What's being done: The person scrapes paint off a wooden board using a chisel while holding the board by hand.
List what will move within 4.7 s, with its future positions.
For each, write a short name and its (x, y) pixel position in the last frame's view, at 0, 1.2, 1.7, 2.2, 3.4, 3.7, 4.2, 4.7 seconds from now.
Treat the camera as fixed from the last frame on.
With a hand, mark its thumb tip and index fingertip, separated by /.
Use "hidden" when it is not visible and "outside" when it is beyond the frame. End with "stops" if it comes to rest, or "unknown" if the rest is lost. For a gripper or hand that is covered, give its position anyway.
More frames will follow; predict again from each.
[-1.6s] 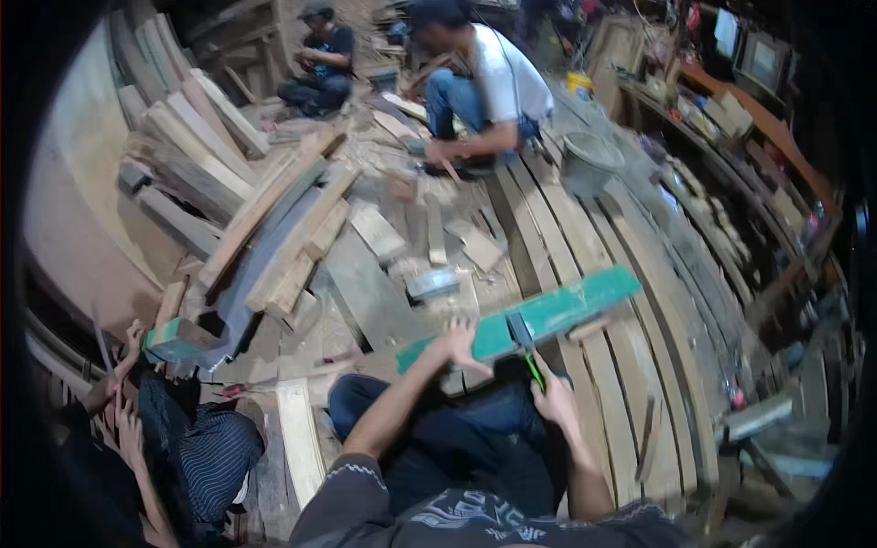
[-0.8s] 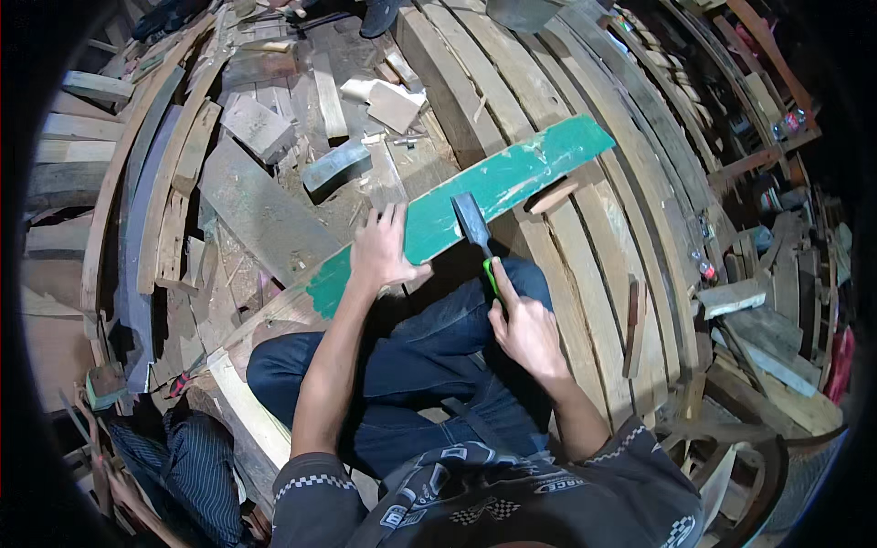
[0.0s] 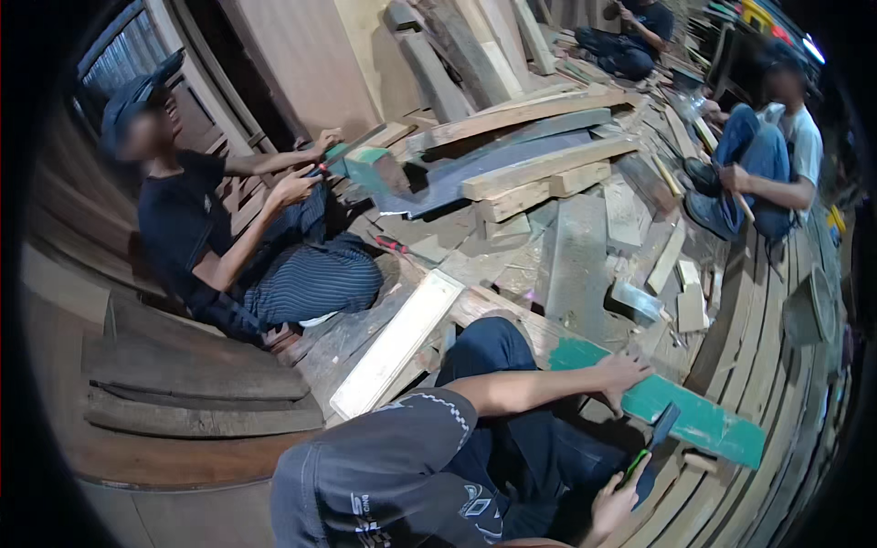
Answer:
green-handled chisel: (651, 444) (652, 442) (643, 439) outside outside outside outside (684, 511)
green-painted wooden board: (610, 373) (612, 372) (610, 370) (647, 374) (644, 356) (641, 350) (640, 346) (654, 383)
left hand: (611, 417)/(649, 367) (613, 417)/(649, 366) (598, 404)/(633, 355) (596, 370)/(637, 328) (589, 364)/(631, 313) (593, 359)/(636, 309) (595, 360)/(636, 314) outside
right hand: (620, 476)/(651, 451) (624, 475)/(655, 448) (615, 473)/(645, 452) outside outside outside outside (653, 530)/(656, 529)

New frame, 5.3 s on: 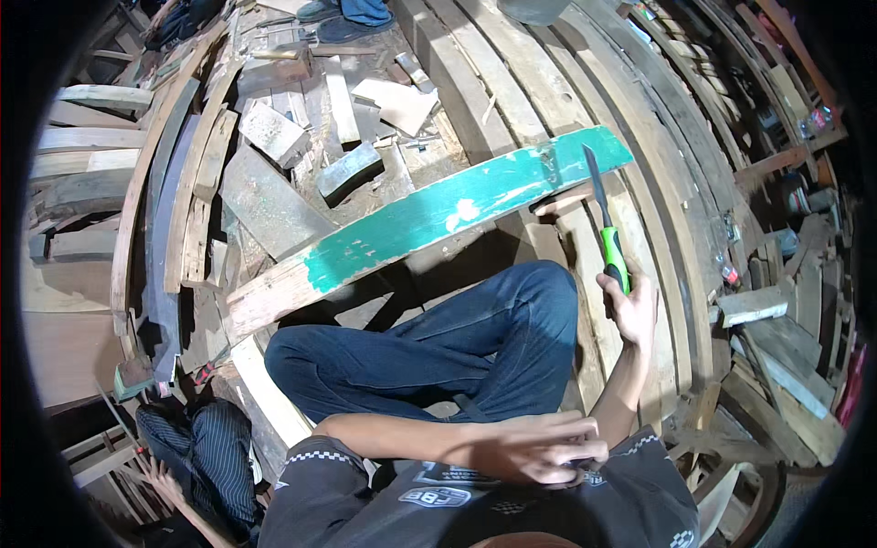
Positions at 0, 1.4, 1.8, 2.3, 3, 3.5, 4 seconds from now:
green-handled chisel: (606, 222) (492, 251) (492, 241) (494, 238) (494, 233) (499, 244) (492, 227)
green-painted wooden board: (422, 221) (417, 223) (415, 223) (416, 224) (419, 217) (413, 221) (402, 220)
left hand: (568, 477)/(595, 463) (443, 251)/(416, 192) (444, 252)/(417, 189) (443, 251)/(417, 190) (445, 249)/(417, 186) (445, 249)/(416, 189) (443, 248)/(410, 183)
right hand: (599, 276)/(605, 269) (497, 309)/(497, 266) (502, 299)/(500, 258) (500, 289)/(499, 250) (499, 287)/(500, 249) (504, 294)/(504, 259) (499, 282)/(499, 245)

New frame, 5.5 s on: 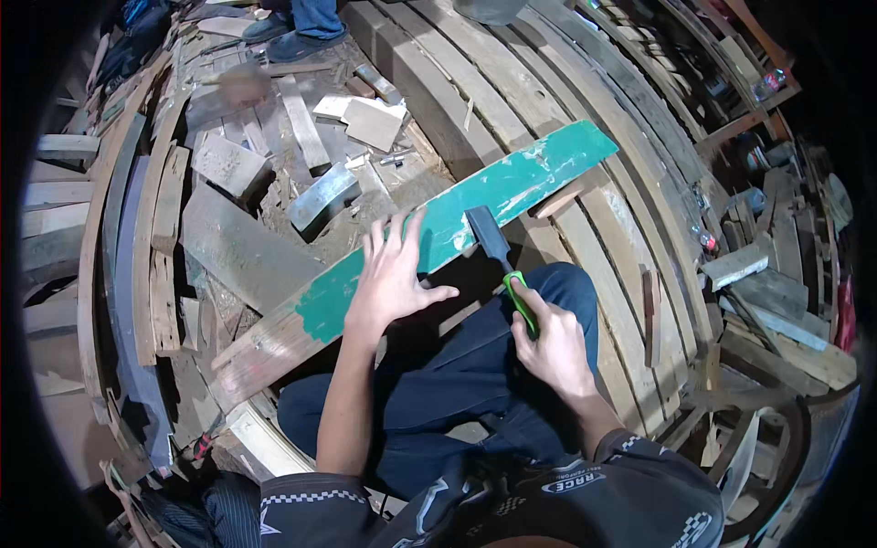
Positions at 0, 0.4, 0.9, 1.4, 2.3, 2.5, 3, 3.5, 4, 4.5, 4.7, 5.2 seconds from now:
green-handled chisel: (504, 264) (510, 268) (503, 260) (500, 201) (501, 199) (505, 200) (501, 200) (500, 199) (506, 198) (496, 209) (498, 221) (476, 262)
green-painted wooden board: (411, 244) (414, 240) (410, 238) (437, 221) (444, 219) (452, 217) (444, 223) (443, 223) (407, 247) (385, 253) (394, 250) (402, 242)
left hand: (455, 295)/(437, 210) (436, 278)/(408, 203) (433, 278)/(405, 203) (463, 250)/(448, 202) (434, 219)/(423, 190) (464, 229)/(454, 198) (445, 227)/(410, 194) (433, 292)/(394, 199) (432, 290)/(396, 207) (435, 279)/(394, 198) (445, 275)/(408, 197) (440, 264)/(408, 188)
right hand: (518, 315)/(518, 275) (529, 320)/(524, 282) (516, 309)/(515, 271) (521, 232)/(514, 204) (525, 232)/(521, 204) (526, 233)/(523, 204) (523, 235)/(522, 209) (526, 225)/(527, 210) (533, 246)/(523, 211) (512, 251)/(509, 223) (507, 262)/(507, 244) (468, 339)/(480, 321)

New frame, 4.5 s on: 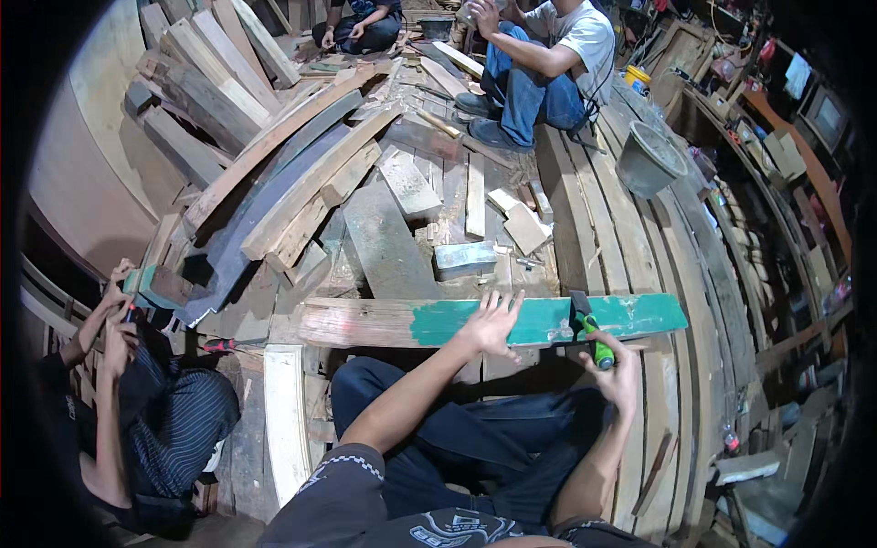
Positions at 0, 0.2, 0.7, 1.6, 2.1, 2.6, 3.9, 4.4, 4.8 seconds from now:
green-handled chisel: (588, 326) (586, 333) (560, 351) (561, 363) (563, 366) (564, 361) (569, 352) stops
green-painted wooden board: (491, 322) (497, 325) (508, 321) stops
left hand: (513, 361)/(520, 289) (521, 364)/(528, 294) (523, 353)/(533, 287) (523, 350)/(535, 288) (522, 353)/(538, 294) (519, 348)/(530, 287) (527, 348)/(537, 289) stops
right hand: (583, 361)/(591, 340) (578, 365)/(584, 351) (525, 400)/(541, 391) (525, 415)/(534, 394) (531, 429)/(546, 415) (537, 425)/(550, 406) (544, 406)/(553, 394) (551, 412)/(560, 396) (539, 413)/(550, 398)

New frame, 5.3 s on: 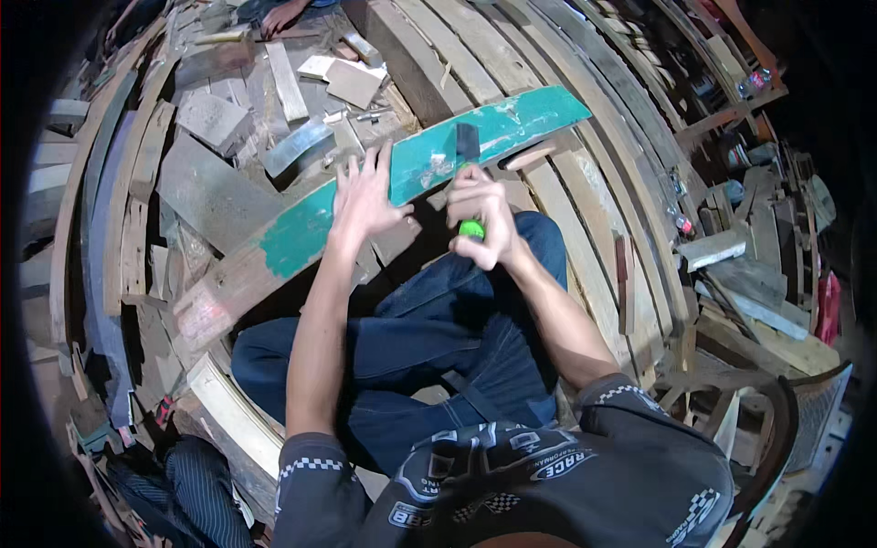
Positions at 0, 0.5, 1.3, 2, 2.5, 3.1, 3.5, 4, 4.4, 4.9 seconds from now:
green-handled chisel: (469, 173) (462, 180) (462, 179) (445, 196) (467, 170) (443, 197) (436, 203) (428, 210) (445, 175) (431, 209)
right hand: (457, 262)/(464, 242) (452, 269)/(457, 245) (454, 255)/(456, 233) (443, 275)/(446, 256) (457, 258)/(459, 233) (436, 286)/(444, 264) (417, 292)/(424, 271) (418, 288)/(425, 271) (434, 263)/(438, 250) (435, 284)/(440, 268)

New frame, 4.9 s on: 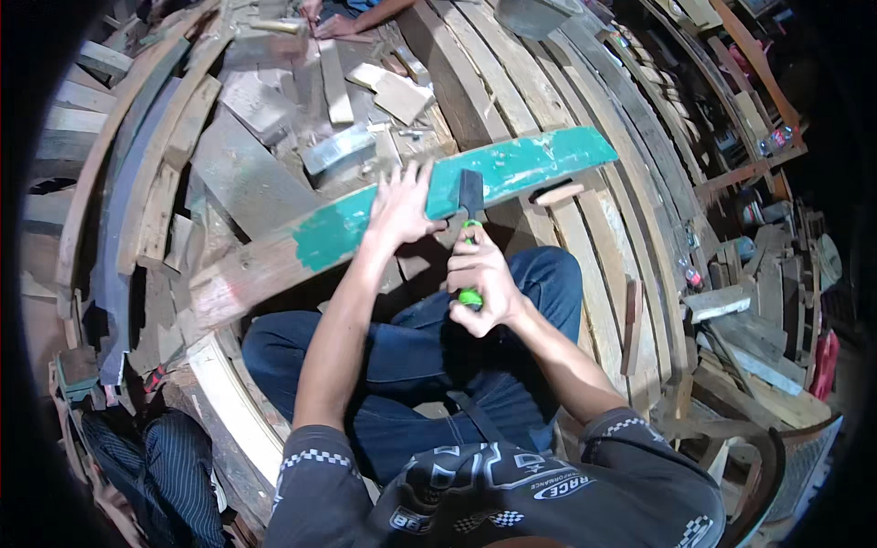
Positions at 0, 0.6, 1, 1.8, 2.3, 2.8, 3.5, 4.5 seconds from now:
green-handled chisel: (470, 227) (478, 218) (497, 192) (485, 220) (476, 223) (499, 202) (480, 205) (505, 194)
green-painted wooden board: (400, 203) (401, 201) (402, 196) (405, 194) (403, 195) (411, 197) (405, 182) (415, 182)
left hand: (437, 223)/(426, 155) (442, 224)/(432, 153) (438, 220)/(430, 148) (434, 216)/(426, 144) (430, 218)/(417, 144) (438, 226)/(424, 151) (415, 213)/(403, 143) (420, 216)/(407, 146)
right hand: (462, 301)/(470, 285) (471, 295)/(477, 274) (490, 275)/(493, 252) (474, 294)/(479, 275) (473, 287)/(481, 272) (479, 271)/(487, 259) (457, 271)/(462, 254) (473, 265)/(478, 251)

